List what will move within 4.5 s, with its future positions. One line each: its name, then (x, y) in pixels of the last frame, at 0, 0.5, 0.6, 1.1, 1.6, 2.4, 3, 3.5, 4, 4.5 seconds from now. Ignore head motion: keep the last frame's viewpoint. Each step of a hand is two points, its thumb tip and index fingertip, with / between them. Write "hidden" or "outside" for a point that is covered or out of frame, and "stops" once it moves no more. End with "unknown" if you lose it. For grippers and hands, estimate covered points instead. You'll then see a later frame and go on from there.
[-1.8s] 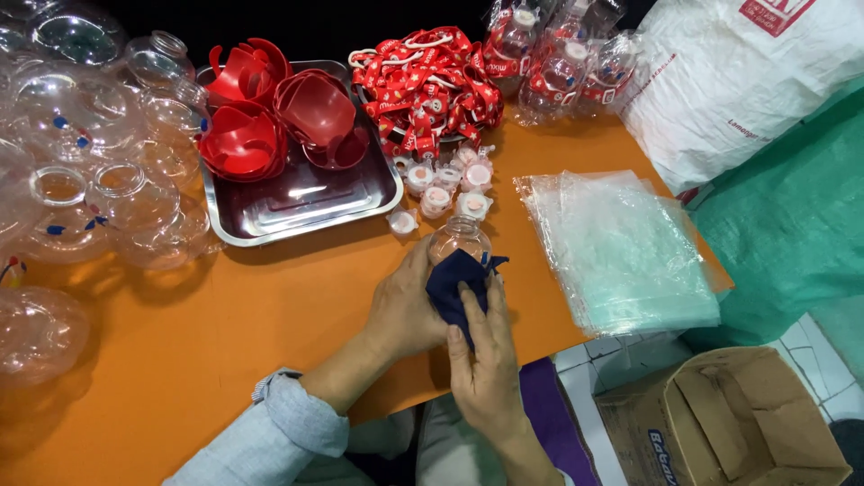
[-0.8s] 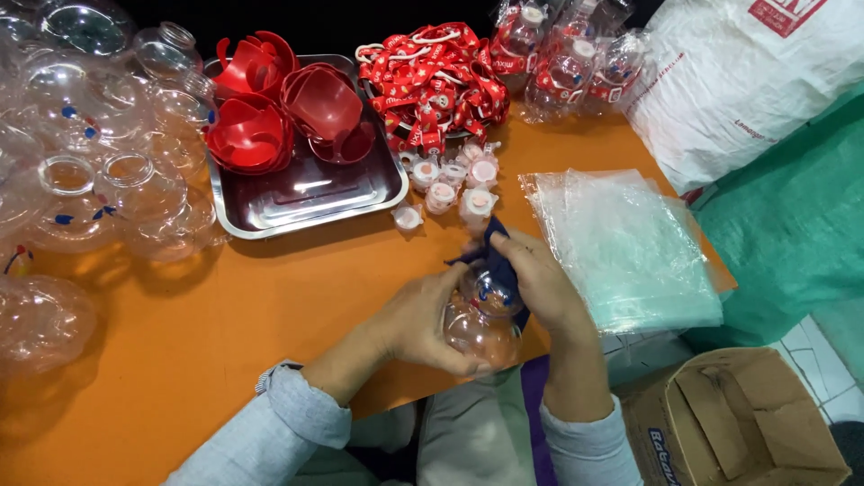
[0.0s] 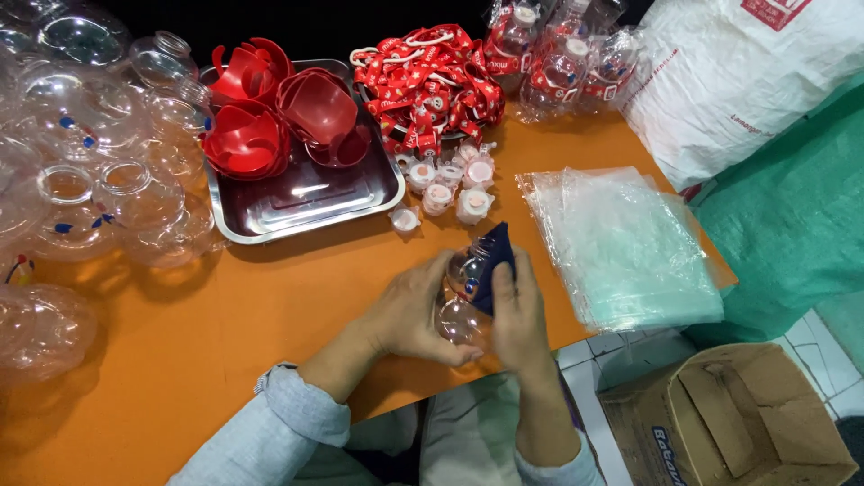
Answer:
clear snowman-shaped plastic bottle: (467, 300) (453, 268) (456, 270) (468, 303) (457, 263) (462, 272) (477, 285) (481, 289) (475, 268) (458, 256)
dark blue cloth: (493, 266) (487, 273) (496, 287) (509, 292) (467, 333) (500, 275) (512, 299) (504, 328) (506, 287) (484, 282)
left hand: (477, 355)/(465, 265) (472, 321)/(452, 242) (473, 321)/(452, 249) (487, 359)/(466, 258) (484, 313)/(434, 237) (485, 324)/(452, 240) (487, 346)/(472, 251) (486, 340)/(463, 265) (495, 325)/(458, 253) (450, 255)/(462, 254)
right hand: (499, 270)/(485, 246) (487, 286)/(485, 251) (492, 300)/(497, 263) (513, 282)/(492, 265) (508, 281)/(465, 279) (491, 274)/(473, 270) (494, 279)/(485, 266) (503, 265)/(493, 255) (505, 277)/(487, 270) (483, 281)/(482, 262)

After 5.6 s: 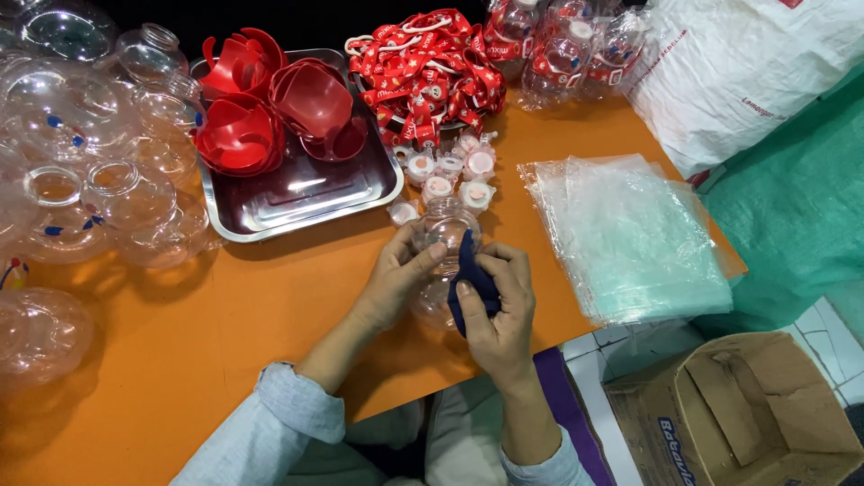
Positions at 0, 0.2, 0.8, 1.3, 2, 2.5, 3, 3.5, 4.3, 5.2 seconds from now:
clear snowman-shaped plastic bottle: (443, 265) (434, 265) (429, 246) (431, 242) (454, 250) (436, 274) (445, 274) (426, 276) (409, 285) (483, 267)
dark blue cloth: (471, 283) (463, 283) (452, 268) (476, 266) (500, 272) (462, 288) (460, 349) (452, 284) (437, 304) (499, 306)
left hand: (446, 245)/(445, 224) (451, 255)/(433, 220) (430, 226)/(422, 207) (421, 216)/(431, 212) (404, 215)/(451, 203) (388, 215)/(424, 210) (451, 274)/(428, 216) (467, 287)/(438, 231) (429, 268)/(440, 240) (480, 283)/(476, 217)
right hand: (463, 279)/(465, 266) (458, 280)/(455, 269) (430, 279)/(436, 271) (423, 305)/(421, 282) (492, 305)/(504, 244) (496, 270)/(472, 255) (509, 280)/(476, 267) (471, 265)/(441, 261) (430, 305)/(463, 243) (504, 283)/(485, 261)

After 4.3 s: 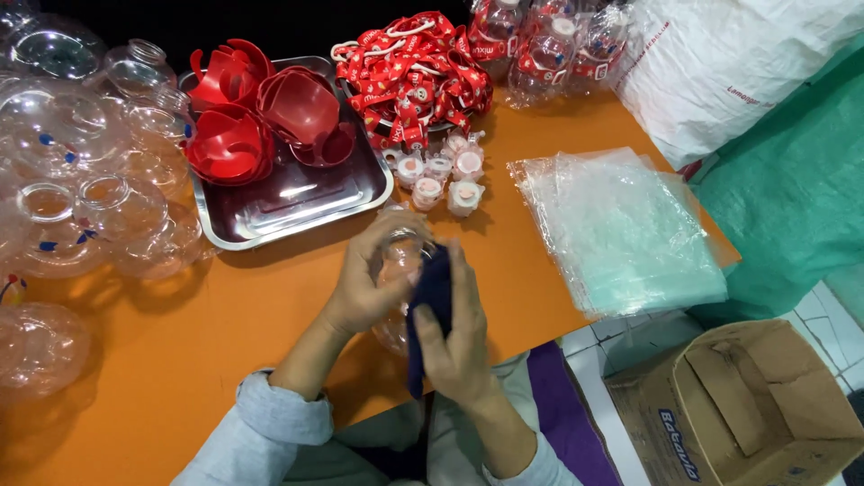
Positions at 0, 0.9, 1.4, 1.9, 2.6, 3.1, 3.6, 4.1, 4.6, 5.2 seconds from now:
clear snowman-shaped plastic bottle: (401, 286) (475, 266) (455, 288) (457, 287) (459, 285) (438, 257) (453, 282) (457, 273) (454, 282) (459, 293)
dark blue cloth: (429, 304) (494, 304) (491, 274) (443, 267) (511, 263) (481, 279) (491, 293) (500, 283) (482, 303) (494, 307)
left hand: (419, 268)/(430, 241) (470, 281)/(464, 217) (482, 312)/(464, 217) (461, 316)/(424, 197) (469, 317)/(453, 239) (458, 275)/(424, 204) (454, 293)/(449, 228) (465, 291)/(440, 225) (454, 296)/(445, 227) (457, 290)/(460, 238)
right hand: (422, 305)/(453, 243) (497, 281)/(478, 261) (503, 241)/(470, 239) (415, 268)/(439, 269) (529, 261)/(466, 262) (469, 287)/(454, 253) (501, 276)/(478, 276) (493, 284)/(491, 258) (496, 320)/(476, 295) (514, 293)/(493, 270)

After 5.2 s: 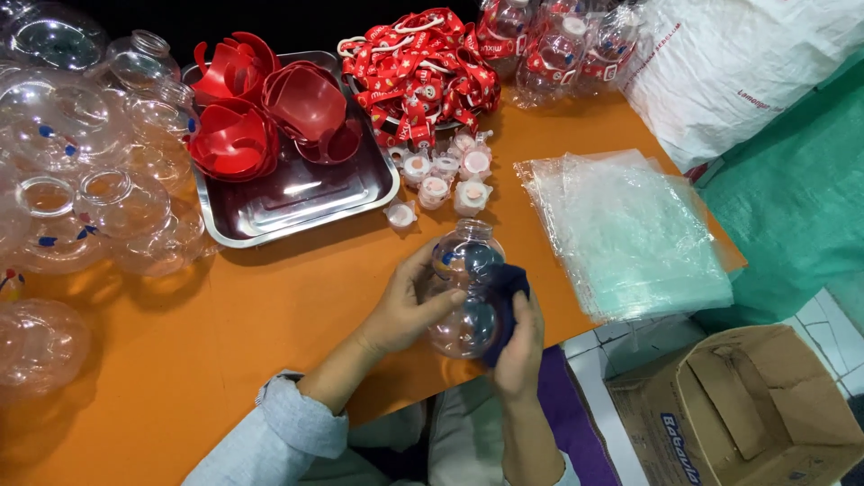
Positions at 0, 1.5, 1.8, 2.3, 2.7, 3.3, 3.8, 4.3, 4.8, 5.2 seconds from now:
clear snowman-shaped plastic bottle: (466, 294) (466, 305) (449, 280) (426, 256) (425, 251) (454, 280) (453, 267) (443, 266) (444, 271) (421, 263)
dark blue cloth: (499, 308) (486, 271) (484, 272) (456, 295) (445, 291) (478, 341) (474, 330) (472, 314) (476, 291) (443, 288)
left hand: (464, 292)/(467, 238) (468, 339)/(452, 245) (455, 307)/(422, 209) (420, 274)/(405, 205) (424, 269)/(410, 210) (462, 307)/(461, 231) (485, 292)/(430, 222) (448, 292)/(421, 217) (461, 291)/(429, 225) (450, 274)/(424, 227)
right hand: (521, 294)/(499, 271) (509, 240)/(478, 253) (511, 281)/(476, 264) (451, 286)/(463, 255) (457, 311)/(445, 279) (487, 263)/(465, 252) (472, 259)/(445, 250) (479, 252)/(459, 243) (484, 264)/(471, 286) (464, 264)/(440, 262)

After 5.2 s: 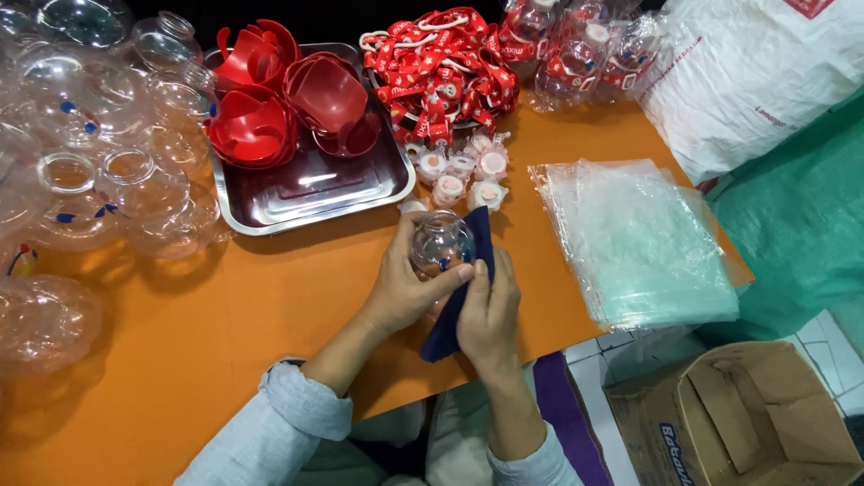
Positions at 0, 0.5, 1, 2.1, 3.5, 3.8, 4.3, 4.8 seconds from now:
clear snowman-shaped plastic bottle: (441, 259) (427, 239) (409, 229) (438, 261) (452, 269) (452, 273) (448, 269) (465, 298)
dark blue cloth: (462, 286) (460, 266) (444, 258) (478, 274) (487, 285) (480, 287) (473, 285) (505, 336)
left hand: (471, 272)/(446, 223) (459, 244)/(420, 221) (428, 208)/(410, 212) (428, 222)/(428, 214) (481, 286)/(438, 229) (484, 295)/(443, 234) (486, 288)/(435, 232) (491, 320)/(468, 255)
right hand: (485, 264)/(459, 260) (436, 267)/(458, 250) (410, 300)/(423, 259) (505, 271)/(494, 246) (502, 251)/(481, 261) (483, 261)/(465, 272) (481, 275)/(496, 221) (471, 273)/(447, 260)

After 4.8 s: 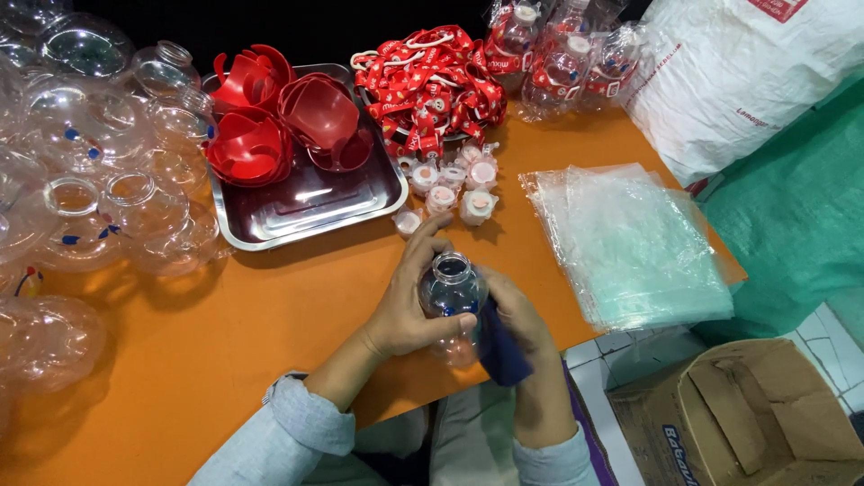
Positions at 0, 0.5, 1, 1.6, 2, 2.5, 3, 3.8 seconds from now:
clear snowman-shaped plastic bottle: (454, 304) (476, 308) (468, 267) (446, 281) (433, 271) (445, 283) (454, 300) (442, 280)
dark blue cloth: (497, 340) (515, 355) (504, 330) (475, 287) (467, 295) (476, 314) (492, 310) (450, 336)
left hand: (479, 324)/(455, 261) (485, 298)/(477, 225) (494, 301)/(445, 238) (483, 302)/(431, 246) (470, 283)/(415, 240) (480, 305)/(433, 250) (485, 329)/(458, 266) (474, 297)/(440, 245)
right hand: (461, 279)/(438, 268) (471, 270)/(450, 277) (476, 264)/(455, 265) (485, 277)/(467, 250) (455, 322)/(460, 267) (461, 311)/(481, 262) (495, 295)/(486, 291) (460, 323)/(476, 262)

